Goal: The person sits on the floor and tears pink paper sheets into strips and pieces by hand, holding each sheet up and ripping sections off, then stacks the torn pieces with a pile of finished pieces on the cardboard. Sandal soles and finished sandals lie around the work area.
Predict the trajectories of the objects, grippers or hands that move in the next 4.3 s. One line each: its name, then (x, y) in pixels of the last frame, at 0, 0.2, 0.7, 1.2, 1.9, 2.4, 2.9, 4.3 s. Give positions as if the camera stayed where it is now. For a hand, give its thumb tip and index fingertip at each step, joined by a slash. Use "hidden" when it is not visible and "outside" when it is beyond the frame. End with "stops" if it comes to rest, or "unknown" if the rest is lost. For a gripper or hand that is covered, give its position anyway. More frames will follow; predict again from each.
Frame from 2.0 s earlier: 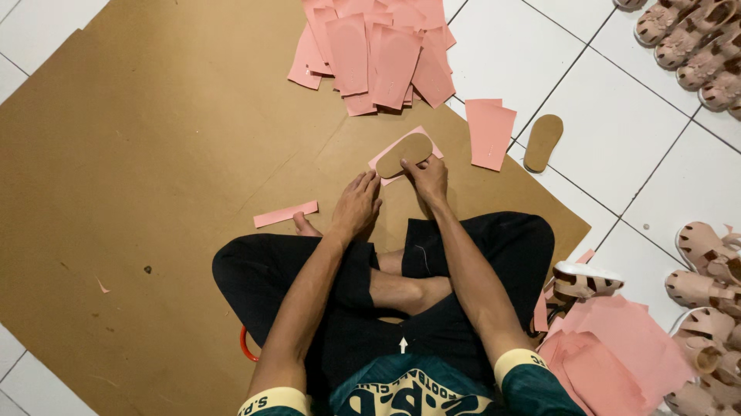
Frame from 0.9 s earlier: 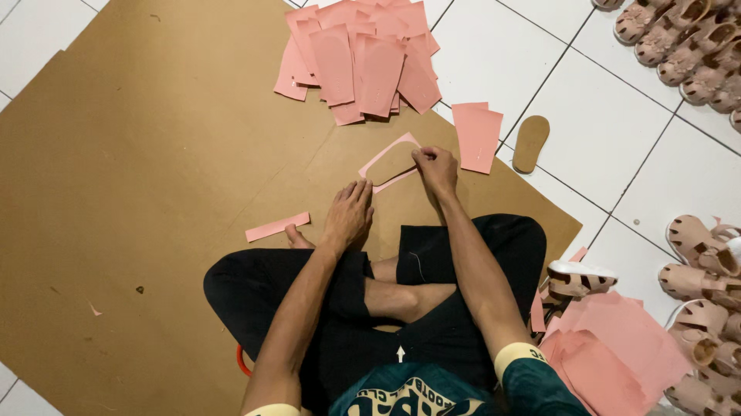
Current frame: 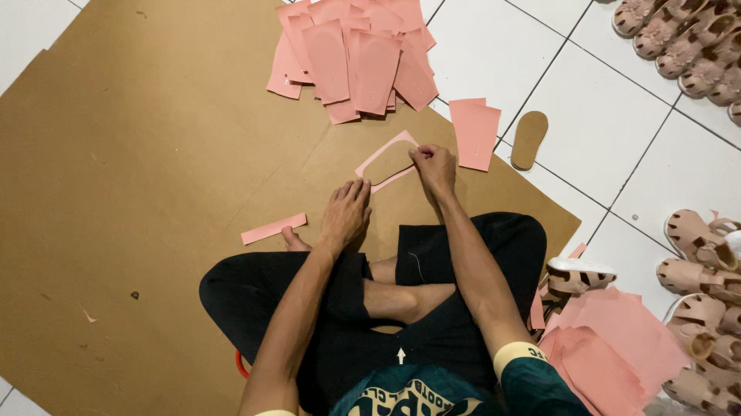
pink tapered sheet: (389, 161) (389, 162) (391, 168) (417, 109) (421, 97) (398, 115) (409, 119) (427, 74)
brown and grey insole: (389, 162) (389, 163) (391, 170) (414, 113) (418, 104) (392, 98) hidden (426, 82)
left hand: (369, 210)/(366, 180) (369, 211)/(366, 181) (370, 186)/(368, 177) (386, 189)/(381, 175) (397, 181)/(397, 152) (379, 157)/(383, 146) (384, 173)/(383, 158) (399, 167)/(398, 140)
right hand: (410, 149)/(418, 149) (409, 150)/(429, 144) (422, 137)/(428, 134) (448, 84)/(448, 71) (467, 48)/(474, 26) (447, 68)/(462, 59) (462, 80)/(464, 62) (477, 1)/outside

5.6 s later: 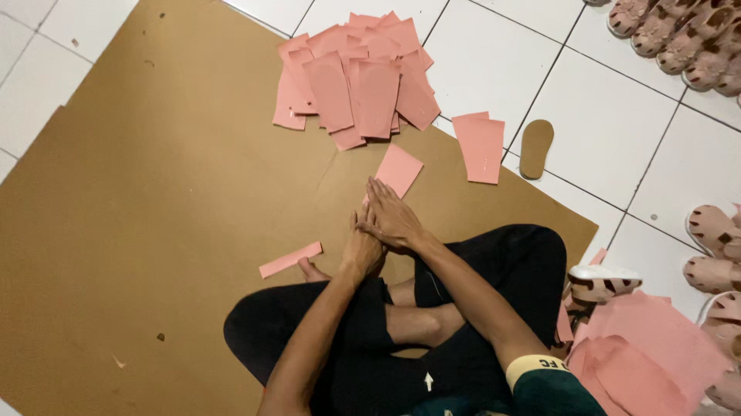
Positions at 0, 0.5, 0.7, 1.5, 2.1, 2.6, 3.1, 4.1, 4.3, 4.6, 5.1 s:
pink tapered sheet: (394, 177) (392, 186) (413, 201) (391, 185) (405, 179) (395, 186) (402, 185) (419, 162) (405, 174) (412, 190) (394, 216)
brown and grey insole: hidden hidden hidden hidden hidden hidden hidden (420, 166) (409, 179) (413, 194) (406, 217)
left hand: (388, 241)/(384, 208) (409, 230)/(389, 206) (399, 206)/(399, 186) (400, 227)/(387, 199) (400, 211)/(386, 180) (399, 216)/(384, 193) (386, 209)/(376, 181) (407, 224)/(410, 213) (407, 234)/(401, 210) (407, 236)/(405, 222) (380, 251)/(338, 232)
right hand: (355, 226)/(371, 182) (457, 143)/(441, 138) (472, 178)/(455, 165) (375, 209)/(392, 165) (388, 210)/(399, 176) (385, 185)/(403, 154) (419, 173)/(423, 168) (440, 215)/(434, 203) (432, 226)/(427, 210) (443, 224)/(457, 184) (442, 253)/(438, 235)

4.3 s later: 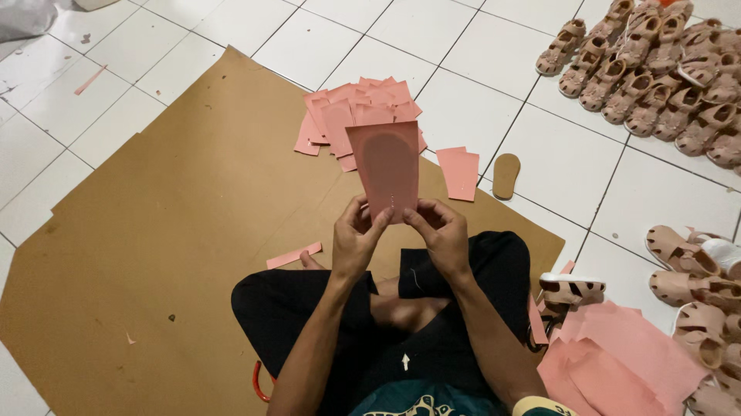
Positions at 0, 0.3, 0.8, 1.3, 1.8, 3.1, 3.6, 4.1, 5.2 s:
pink tapered sheet: (387, 170) (391, 181) (378, 202) (385, 222) (389, 214) (405, 236) (395, 223) (409, 215) (405, 222)
brown and grey insole: (390, 173) (393, 185) (387, 203) (381, 221) hidden (375, 251) (374, 240) (380, 236) (384, 237)
left hand: (386, 213)/(383, 197) (387, 217)/(387, 209) (362, 216)/(329, 187) (362, 221)/(332, 190) (346, 259)/(392, 226) (379, 246)/(378, 243) (369, 236)/(370, 237) (392, 258)/(377, 232) (384, 243)/(376, 233)
right hand: (408, 213)/(406, 204) (414, 206)/(427, 179) (415, 233)/(412, 218) (416, 242)/(413, 229) (385, 263)/(396, 241) (411, 233)/(412, 243) (407, 239)/(411, 241) (418, 233)/(428, 246) (402, 244)/(422, 224)

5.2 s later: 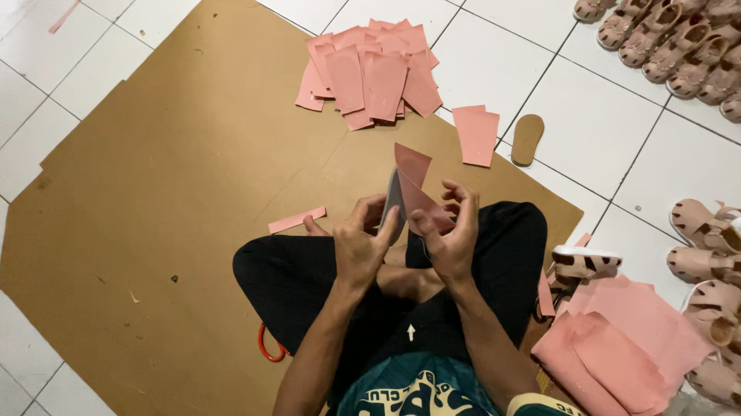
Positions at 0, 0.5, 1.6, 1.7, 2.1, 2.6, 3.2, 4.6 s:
pink tapered sheet: (417, 190) (416, 202) (422, 203) (427, 190) (435, 183) (432, 185) (433, 181) (400, 173)
brown and grey insole: (394, 206) (390, 213) (394, 208) (397, 197) (400, 191) (397, 193) (396, 193) hidden
left hand: (394, 212)/(385, 200) (402, 217)/(382, 189) (402, 209)/(401, 190) (403, 197)/(404, 180) (373, 167)/(372, 174) (395, 183)/(367, 147) (349, 176)/(352, 150) (407, 211)/(397, 186)
right hand: (413, 214)/(436, 193) (423, 202)/(429, 212) (426, 199)/(434, 209) (431, 190)/(438, 199) (438, 181)/(447, 194) (433, 184)/(439, 193) (435, 183)/(442, 194) (405, 177)/(406, 193)

